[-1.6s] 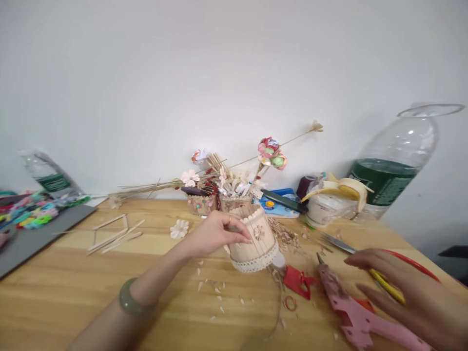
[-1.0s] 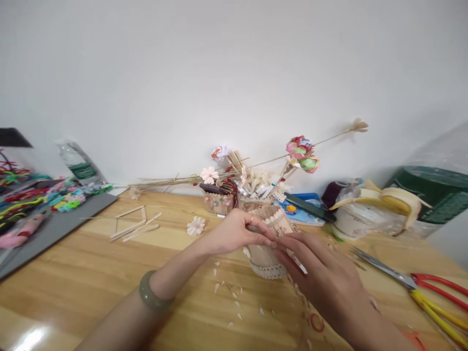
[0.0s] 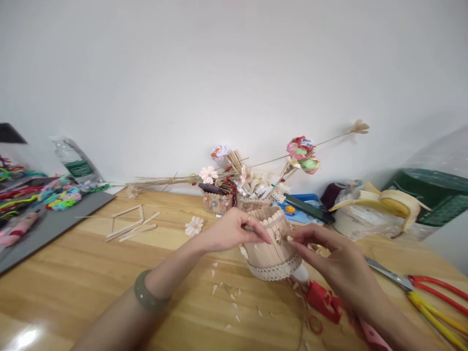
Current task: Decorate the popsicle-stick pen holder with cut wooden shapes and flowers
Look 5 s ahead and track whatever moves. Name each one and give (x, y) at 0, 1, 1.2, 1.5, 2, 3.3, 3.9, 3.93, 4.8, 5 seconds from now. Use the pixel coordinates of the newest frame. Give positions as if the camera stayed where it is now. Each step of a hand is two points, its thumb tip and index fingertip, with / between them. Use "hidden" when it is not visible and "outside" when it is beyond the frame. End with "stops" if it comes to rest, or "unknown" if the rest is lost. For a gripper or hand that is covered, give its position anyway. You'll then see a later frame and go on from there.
popsicle-stick pen holder with lace trim: (269, 247) (269, 247) (270, 247) (269, 246) (269, 243) (285, 248) (283, 250) (283, 250) (287, 258) (290, 241)
small wooden petal piece: (289, 238) (280, 238) (280, 238) (278, 237) hidden hidden hidden hidden hidden hidden
left hand: (265, 241)/(272, 244) (257, 242)/(265, 249) (259, 242)/(263, 249) (258, 243)/(263, 250) (261, 241)/(259, 240) (280, 257)/(272, 257) (281, 258)/(268, 257) (281, 259)/(267, 257) (284, 247)/(286, 263) (281, 248)/(290, 253)
right hand: (290, 242)/(289, 242) (281, 241)/(282, 242) (286, 240)/(282, 240) (284, 241)/(279, 241) (287, 242)/(287, 224) (286, 280)/(287, 215) (282, 280)/(284, 216) (283, 279)/(284, 215) (303, 259)/(302, 261) (301, 261)/(300, 261)

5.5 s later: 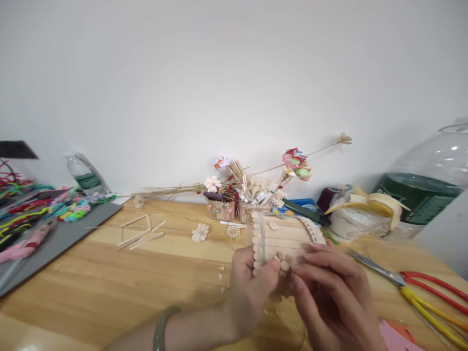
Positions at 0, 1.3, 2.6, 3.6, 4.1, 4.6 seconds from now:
popsicle-stick pen holder with lace trim: (287, 248) (287, 247) (289, 250) (289, 249) (271, 229) (263, 228)
left hand: (285, 255)/(301, 253) (288, 260)/(303, 258) (291, 269)/(294, 259) (274, 258)/(297, 251) (274, 234)/(270, 219) (266, 243)/(265, 221)
right hand: (297, 271)/(293, 273) (296, 268)/(298, 279) (306, 289)/(326, 297) (309, 289)/(324, 295) (351, 250)/(358, 240) unknown

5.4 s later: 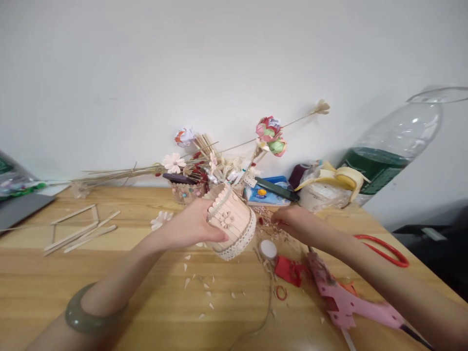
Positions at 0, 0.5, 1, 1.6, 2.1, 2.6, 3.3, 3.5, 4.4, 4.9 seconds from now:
popsicle-stick pen holder with lace trim: (231, 224) (234, 227) (233, 233) stops
left hand: (227, 238)/(234, 226) (229, 242)/(237, 226) (225, 251)/(232, 234) (224, 256)/(234, 237) (225, 254)/(235, 235) (225, 254)/(235, 235) stops
right hand: (272, 228)/(271, 223) (265, 227)/(261, 219) unknown

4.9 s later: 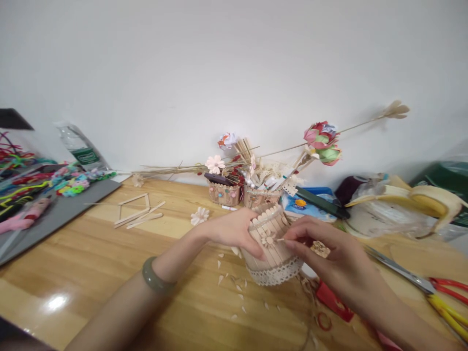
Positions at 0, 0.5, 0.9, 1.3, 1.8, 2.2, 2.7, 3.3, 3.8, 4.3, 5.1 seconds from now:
thin wooden sliver: (281, 239) hidden hidden hidden (282, 237) (284, 236) (288, 235) (292, 233) hidden hidden hidden
left hand: (263, 262)/(270, 244) (261, 260)/(271, 242) (261, 257)/(272, 240) (261, 258)/(272, 242) (262, 260)/(269, 244) (261, 257)/(269, 242) (262, 256)/(269, 241) (264, 258)/(267, 243) (269, 259)/(277, 240) (273, 263)/(285, 241) (270, 262)/(281, 245)
right hand: (286, 239)/(286, 250) (293, 251)/(280, 243) (297, 254)/(281, 243) (301, 254)/(281, 243) (286, 243)/(286, 241) (293, 253)/(280, 245) (290, 246)/(279, 239) (291, 236)/(298, 245) (289, 242)/(278, 238) (291, 237)/(288, 249) (306, 226)/(312, 243)

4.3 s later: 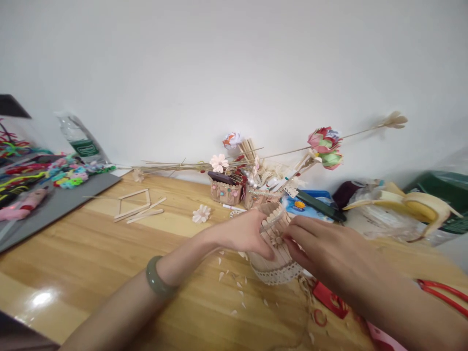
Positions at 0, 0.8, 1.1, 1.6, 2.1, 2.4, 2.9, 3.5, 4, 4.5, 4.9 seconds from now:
popsicle-stick pen holder with lace trim: (275, 244) (278, 244) (272, 239) (306, 223) (329, 244) (324, 244) (325, 241) (315, 232) (310, 228) (307, 226) (302, 225)
thin wooden sliver: hidden hidden hidden (351, 253) (341, 270) (346, 275) (337, 265) (336, 262) (325, 254) (323, 257) hidden
left hand: (276, 259)/(288, 239) (273, 259)/(283, 243) (282, 217)/(279, 227) (301, 242)/(301, 216) (321, 282)/(333, 238) (315, 283)/(331, 263) (321, 288)/(335, 261) (321, 285)/(334, 240) (320, 279)/(327, 228) (319, 278)/(323, 225) (324, 278)/(327, 230)
right hand: (295, 235)/(291, 247) (310, 225)/(314, 242) (318, 230)/(323, 243) (358, 257)/(347, 254) (352, 282)/(337, 275) (356, 286)/(340, 280) (348, 280)/(340, 276) (349, 274)/(334, 271) (333, 265)/(321, 264) (328, 264)/(319, 265) (326, 260)/(317, 263)

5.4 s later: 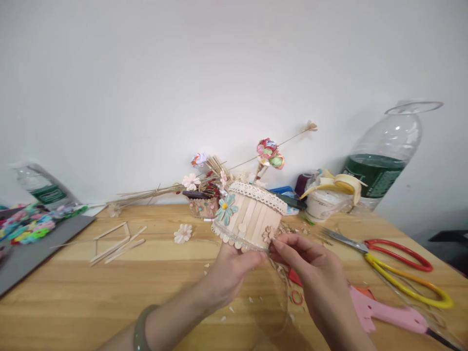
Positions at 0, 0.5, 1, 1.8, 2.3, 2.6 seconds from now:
popsicle-stick pen holder with lace trim: (251, 217) (251, 219) (249, 218) (257, 222) (258, 225) (258, 225)
left hand: (271, 254)/(273, 223) (272, 252)/(271, 220) (272, 251)/(272, 225) (265, 256)/(266, 214) (268, 264)/(264, 212) (270, 266)/(264, 212)
right hand: (272, 239)/(272, 247) (271, 242)/(271, 250) (275, 245)/(278, 257) (289, 247)/(292, 238) (275, 243)/(288, 243) (275, 244)/(289, 243)

